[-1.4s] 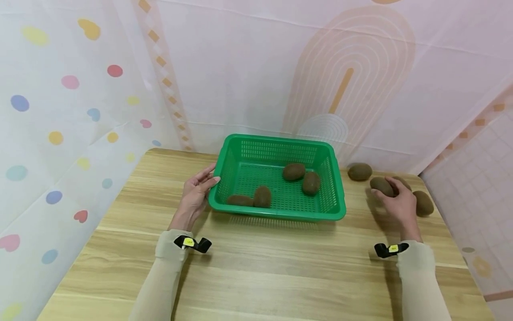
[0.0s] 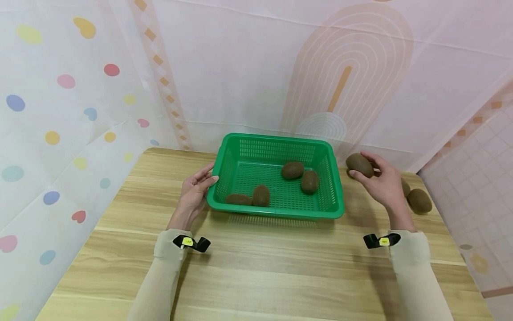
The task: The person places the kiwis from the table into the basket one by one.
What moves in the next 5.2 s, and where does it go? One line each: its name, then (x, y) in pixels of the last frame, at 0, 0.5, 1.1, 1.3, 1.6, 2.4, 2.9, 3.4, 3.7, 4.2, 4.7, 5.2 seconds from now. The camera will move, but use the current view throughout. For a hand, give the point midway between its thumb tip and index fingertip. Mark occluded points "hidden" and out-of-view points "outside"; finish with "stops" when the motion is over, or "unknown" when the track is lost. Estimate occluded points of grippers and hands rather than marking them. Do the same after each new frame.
brown kiwi: (359, 165) (347, 163) (331, 171) (328, 174) (287, 202) stops
right hand: (343, 161) (330, 161) (315, 168) (312, 171) (312, 171) (329, 159) (342, 156) (348, 155) (349, 157) (345, 163) stops

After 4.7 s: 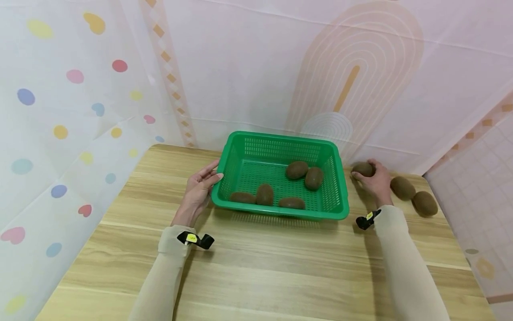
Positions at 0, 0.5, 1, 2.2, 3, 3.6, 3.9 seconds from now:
brown kiwi: (363, 169) (363, 169) (362, 169) (356, 164) (344, 170) (333, 178) (329, 182)
right hand: (349, 166) (348, 166) (347, 165) (340, 161) (326, 168) (316, 177) (312, 182)

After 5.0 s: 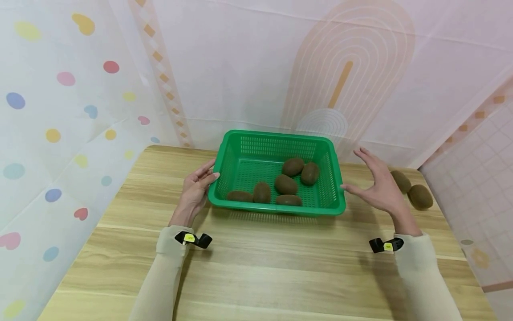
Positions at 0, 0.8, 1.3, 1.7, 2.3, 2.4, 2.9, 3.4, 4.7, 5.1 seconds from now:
brown kiwi: (420, 197) (420, 197) (420, 197) (420, 197) (420, 197) (420, 197) (420, 196) (423, 194) (402, 173) (392, 168)
right hand: (335, 168) (372, 161) (392, 165) (406, 174) (408, 186) (407, 187) (407, 190) (409, 188) (387, 168) (377, 164)

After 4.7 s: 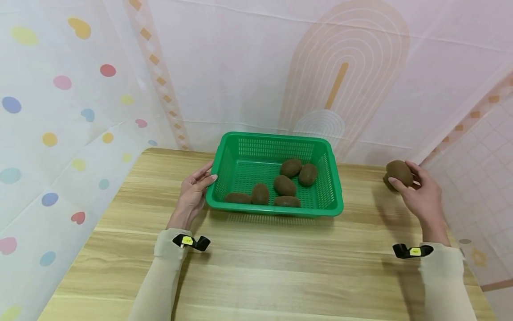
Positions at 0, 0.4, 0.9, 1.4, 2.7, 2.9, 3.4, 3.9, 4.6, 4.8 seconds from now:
brown kiwi: (399, 173) (389, 169) (373, 167) (354, 169) (310, 191) stops
right hand: (384, 168) (374, 165) (357, 165) (339, 169) (329, 171) (336, 168) (353, 163) (368, 161) (384, 165) (387, 166)

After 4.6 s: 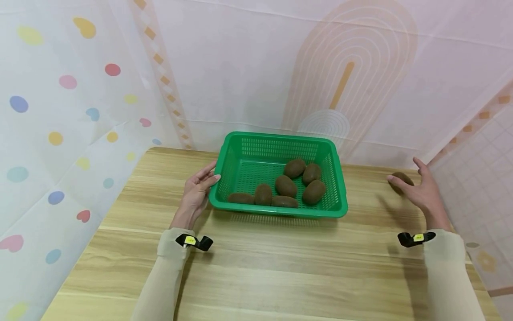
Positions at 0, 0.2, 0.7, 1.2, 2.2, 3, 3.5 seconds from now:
brown kiwi: (400, 183) (400, 183) (400, 183) (401, 183) (391, 177) (368, 167) (351, 169)
right hand: (389, 166) (393, 167) (393, 172) (390, 178) (377, 172) (353, 163) (335, 166)

